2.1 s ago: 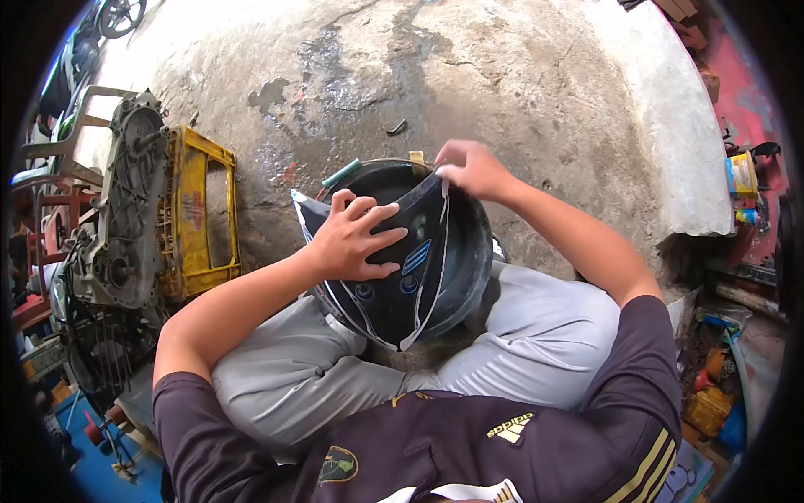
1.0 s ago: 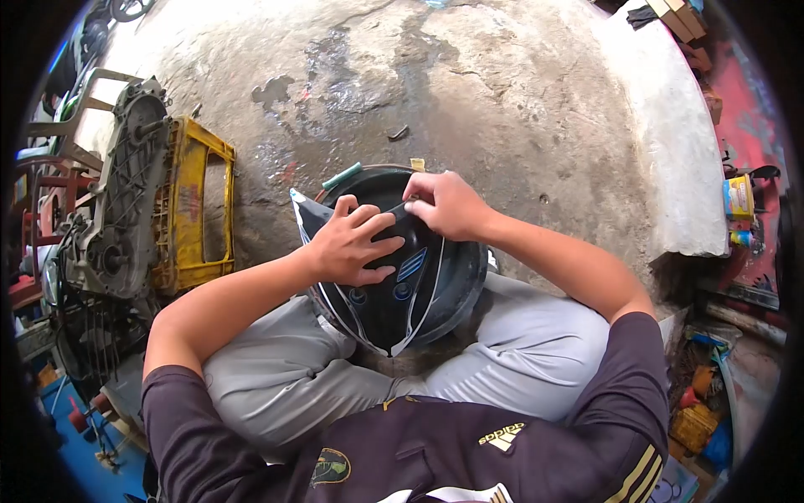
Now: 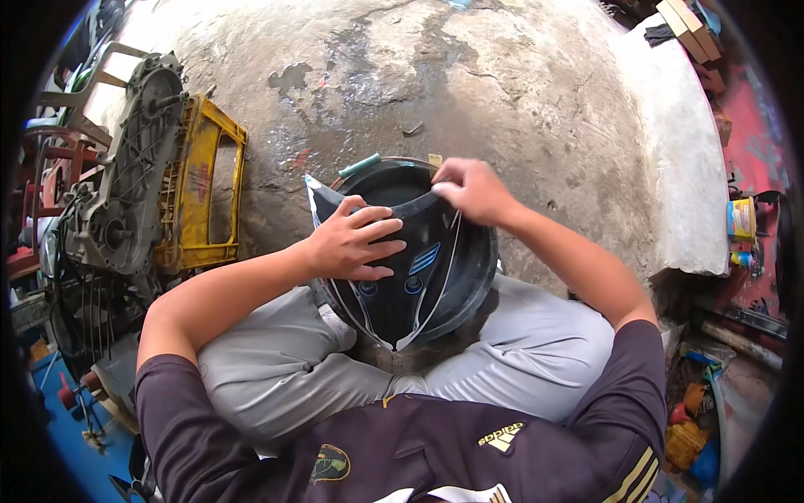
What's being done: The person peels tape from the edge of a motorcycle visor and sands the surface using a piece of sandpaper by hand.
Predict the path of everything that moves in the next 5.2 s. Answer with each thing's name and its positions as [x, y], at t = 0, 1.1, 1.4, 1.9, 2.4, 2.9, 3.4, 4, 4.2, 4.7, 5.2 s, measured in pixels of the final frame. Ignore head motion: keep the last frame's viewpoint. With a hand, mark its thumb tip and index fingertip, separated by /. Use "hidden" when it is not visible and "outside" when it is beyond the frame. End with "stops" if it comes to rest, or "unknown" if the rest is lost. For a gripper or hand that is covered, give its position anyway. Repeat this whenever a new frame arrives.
small piece of sandpaper: [435, 186] [459, 175] [431, 190] [435, 186] [423, 193] [413, 204] [438, 200] [450, 186] [451, 178] [448, 182] [460, 171]
right hand: [439, 187]/[440, 185] [463, 174]/[462, 169] [436, 192]/[433, 186] [439, 187]/[438, 183] [425, 198]/[425, 195] [418, 205]/[419, 198] [442, 205]/[442, 198] [452, 189]/[452, 184] [452, 181]/[453, 179] [452, 183]/[452, 176] [464, 169]/[463, 163]

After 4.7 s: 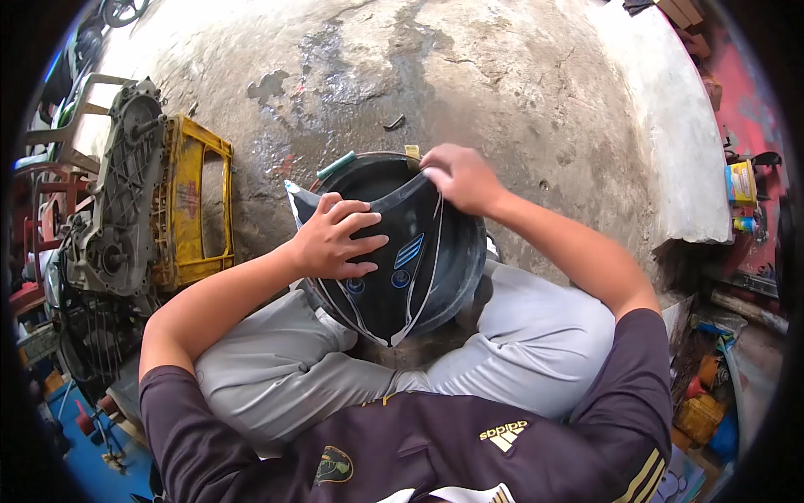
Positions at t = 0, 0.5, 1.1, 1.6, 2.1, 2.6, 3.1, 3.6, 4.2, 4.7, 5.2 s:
small piece of sandpaper: [425, 170] [436, 157] [432, 166] [452, 153] [442, 149] [441, 159] [443, 153] [441, 154] [442, 155] [439, 152] [436, 149]
right hand: [429, 170]/[429, 164] [439, 155]/[438, 150] [433, 169]/[431, 162] [453, 151]/[450, 144] [444, 150]/[444, 144] [446, 161]/[447, 156] [445, 149]/[446, 146] [442, 152]/[442, 149] [446, 157]/[447, 153] [443, 152]/[442, 147] [437, 147]/[437, 143]

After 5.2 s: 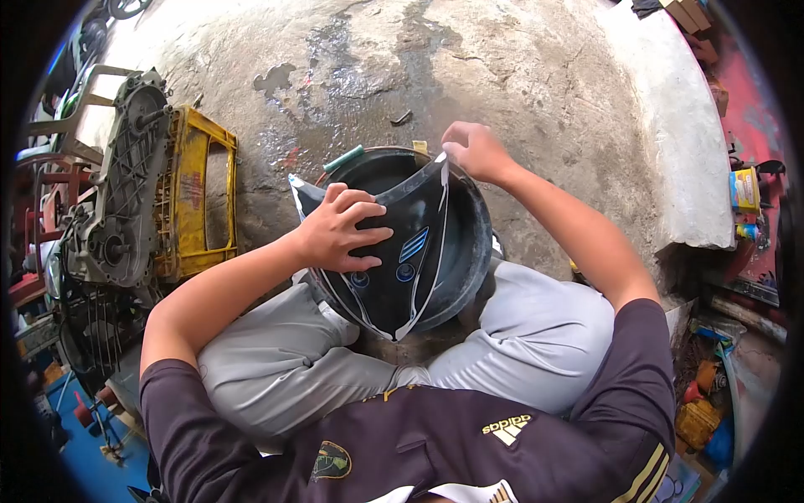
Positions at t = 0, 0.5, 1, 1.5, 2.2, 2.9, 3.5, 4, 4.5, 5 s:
small piece of sandpaper: [445, 147] [447, 150] [447, 152] [446, 155] [447, 148] [467, 135] [437, 154] stops
right hand: [446, 145]/[445, 141] [448, 147]/[448, 144] [447, 151]/[448, 150] [448, 153]/[449, 152] [444, 147]/[445, 150] [463, 135]/[464, 137] [436, 155]/[437, 155] stops

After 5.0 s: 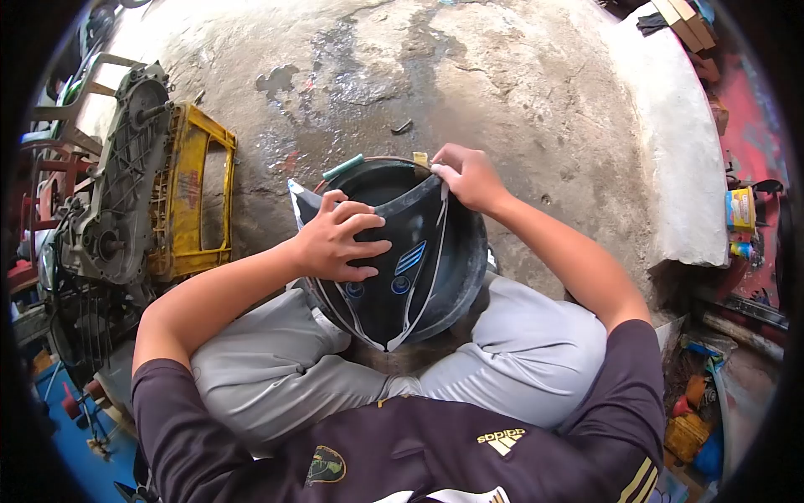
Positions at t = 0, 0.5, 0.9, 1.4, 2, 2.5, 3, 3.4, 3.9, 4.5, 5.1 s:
small piece of sandpaper: [435, 166] [441, 172] [442, 171] [440, 175] [459, 154] [440, 163] [438, 164] [437, 167] [436, 166] [437, 172] [442, 181]
right hand: [435, 167]/[437, 167] [443, 175]/[445, 173] [445, 173]/[447, 171] [443, 175]/[446, 175] [457, 154]/[461, 154] [438, 164]/[437, 161] [437, 164]/[439, 162] [439, 168]/[439, 165] [438, 167]/[438, 164] [439, 173]/[438, 169] [447, 182]/[446, 175]

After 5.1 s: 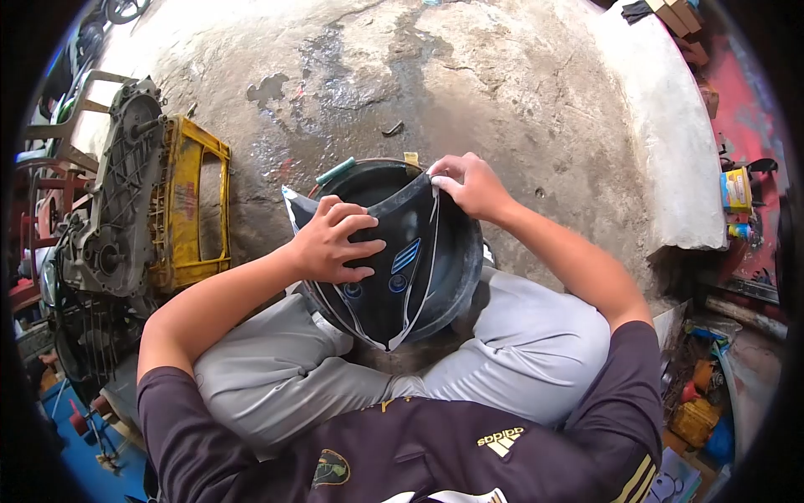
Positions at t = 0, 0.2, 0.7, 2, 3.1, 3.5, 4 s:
right hand: [438, 179]/[437, 173] [431, 167]/[430, 165] [430, 166]/[429, 162] [428, 167]/[426, 164] [431, 176]/[430, 172] [430, 170]/[428, 167] [428, 167]/[426, 165]

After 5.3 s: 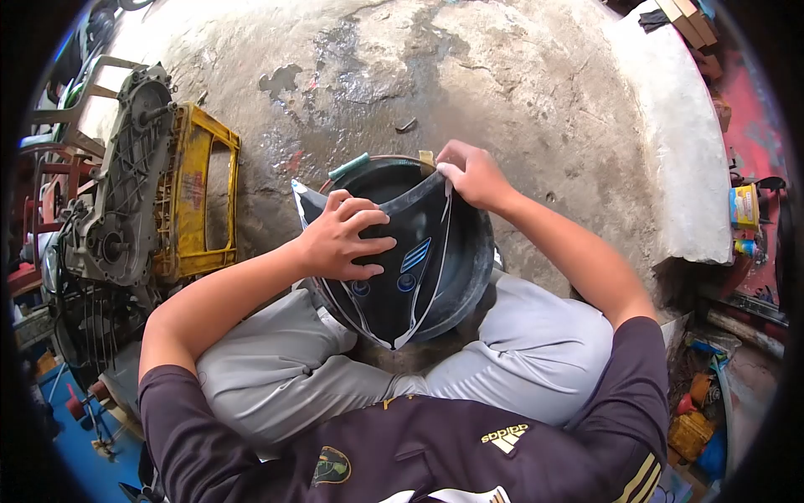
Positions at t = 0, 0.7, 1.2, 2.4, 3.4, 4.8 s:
small piece of sandpaper: [440, 166] [444, 175] [448, 180] [441, 168] stops
right hand: [440, 165]/[442, 163] [444, 175]/[446, 172] [449, 180]/[450, 176] [441, 169]/[444, 167] stops

